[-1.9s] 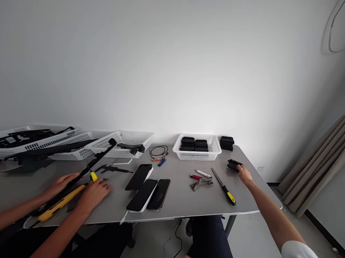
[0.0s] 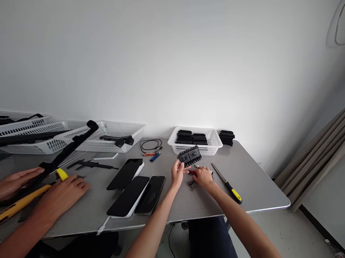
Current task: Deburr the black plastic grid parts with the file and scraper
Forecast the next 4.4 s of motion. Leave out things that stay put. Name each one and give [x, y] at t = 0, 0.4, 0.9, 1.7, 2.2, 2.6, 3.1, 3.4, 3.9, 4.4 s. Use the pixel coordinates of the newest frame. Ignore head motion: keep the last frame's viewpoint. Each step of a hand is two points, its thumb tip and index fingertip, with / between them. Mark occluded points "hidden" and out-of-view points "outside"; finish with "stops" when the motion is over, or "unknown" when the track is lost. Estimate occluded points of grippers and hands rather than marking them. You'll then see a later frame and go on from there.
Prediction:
black plastic grid part: [189, 156] [189, 156] [198, 160] [203, 164] [204, 166] [201, 162] [199, 162] [201, 162] [204, 164] [195, 157]
red-handled scraper: [194, 173] [197, 167] [195, 171] hidden hidden [203, 168] [210, 166] [207, 170] [200, 174] [208, 165]
left hand: [185, 162]/[184, 159] [185, 162]/[183, 158] [192, 166]/[192, 162] [193, 171]/[197, 165] [194, 172]/[198, 167] [194, 168]/[195, 165] [194, 167]/[194, 163] [195, 168]/[195, 164] [193, 171]/[196, 167] [192, 166]/[189, 161]
right hand: [195, 175]/[194, 174] [198, 168]/[195, 167] [196, 166]/[194, 173] [197, 170]/[197, 174] [199, 169]/[199, 173] [205, 166]/[205, 170] [211, 163]/[211, 167] [207, 165]/[207, 169] [198, 168]/[198, 174] [202, 161]/[204, 164]

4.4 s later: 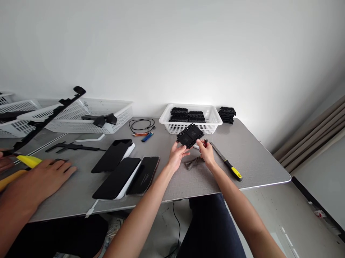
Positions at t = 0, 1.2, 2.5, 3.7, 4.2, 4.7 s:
black plastic grid part: [190, 135] [195, 144] [198, 143] [200, 143] [182, 137] [192, 139]
red-handled scraper: [205, 144] [206, 144] [198, 151] [199, 151] [206, 144] [210, 143]
left hand: [187, 146]/[184, 140] [190, 147]/[188, 143] [190, 150]/[192, 146] [192, 151]/[194, 145] [181, 143]/[181, 141] [185, 143]/[183, 144]
right hand: [198, 140]/[200, 143] [200, 144]/[201, 145] [196, 146]/[197, 151] [197, 145]/[198, 151] [195, 144]/[201, 146] [202, 141]/[202, 143]

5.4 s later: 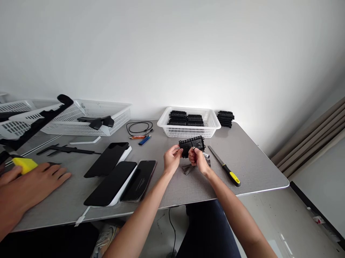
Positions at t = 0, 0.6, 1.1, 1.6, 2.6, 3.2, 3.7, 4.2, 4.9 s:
black plastic grid part: [191, 145] [198, 149] [194, 148] [192, 148] [185, 143] [190, 148] [189, 148] [195, 148] [194, 148]
red-handled scraper: [194, 153] [196, 154] [198, 155] [205, 153] [202, 149] [204, 150] [201, 152] [197, 155] [195, 155]
left hand: [184, 149]/[182, 146] [187, 152]/[188, 149] [185, 150]/[184, 147] [183, 149]/[182, 147] [180, 150]/[175, 146] [185, 147]/[186, 149] [186, 149]/[181, 157] [189, 152]/[191, 149] [188, 152]/[190, 149]
right hand: [193, 150]/[193, 156] [190, 155]/[191, 160] [197, 150]/[198, 155] [205, 147]/[204, 152] [193, 147]/[196, 150] [199, 150]/[200, 153] unknown

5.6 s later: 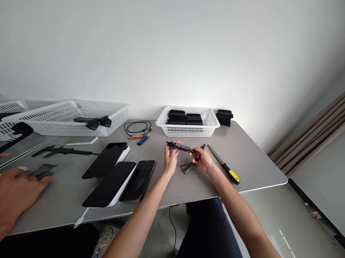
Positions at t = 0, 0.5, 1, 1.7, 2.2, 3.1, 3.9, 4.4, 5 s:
black plastic grid part: [181, 148] [191, 142] [188, 140] [196, 144] [189, 141] [184, 140] [192, 146] [189, 144] [177, 141]
red-handled scraper: [199, 154] [210, 147] [203, 152] [193, 158] [199, 154] [205, 145] [196, 150] [202, 148] [205, 147]
left hand: [176, 146]/[175, 144] [185, 148]/[183, 142] [182, 148]/[179, 142] [188, 151]/[186, 146] [182, 148]/[179, 144] [177, 146]/[174, 144] [183, 151]/[183, 146] [181, 149]/[180, 146] [171, 150]/[169, 148]
right hand: [194, 146]/[198, 150] [201, 144]/[207, 148] unknown

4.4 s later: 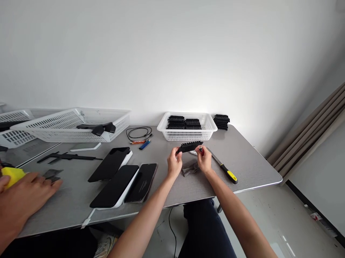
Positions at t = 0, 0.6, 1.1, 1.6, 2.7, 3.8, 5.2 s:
black plastic grid part: [189, 147] [178, 145] [177, 147] [183, 148] [187, 145] [185, 144] [187, 148]
file with yellow and black handle: [222, 166] [222, 166] [222, 166] [222, 166] [222, 166] [226, 158] [204, 147]
left hand: [182, 152]/[181, 149] [172, 153]/[170, 151] [171, 157]/[171, 155] [174, 158]/[174, 156] [182, 154]/[176, 146] [179, 146]/[175, 143] [182, 147]/[177, 145]
right hand: [197, 150]/[196, 152] [200, 149]/[201, 154] [205, 153]/[203, 150] [203, 153]/[200, 152] [196, 149]/[199, 147] [225, 157]/[222, 158] [200, 145]/[203, 150]

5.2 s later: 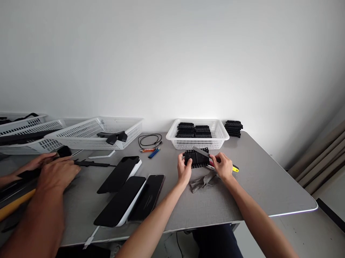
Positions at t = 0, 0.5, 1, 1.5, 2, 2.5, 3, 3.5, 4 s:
file with yellow and black handle: [216, 159] [217, 159] [217, 159] [215, 159] [214, 159] [213, 161] [223, 158] [220, 158] [218, 154]
right hand: [210, 155]/[214, 161] [210, 156]/[215, 161] [211, 155]/[216, 160] [210, 155]/[214, 160] [209, 155]/[214, 160] [207, 157]/[212, 161] [217, 152]/[221, 158] [214, 153]/[218, 159] [208, 154]/[215, 151]

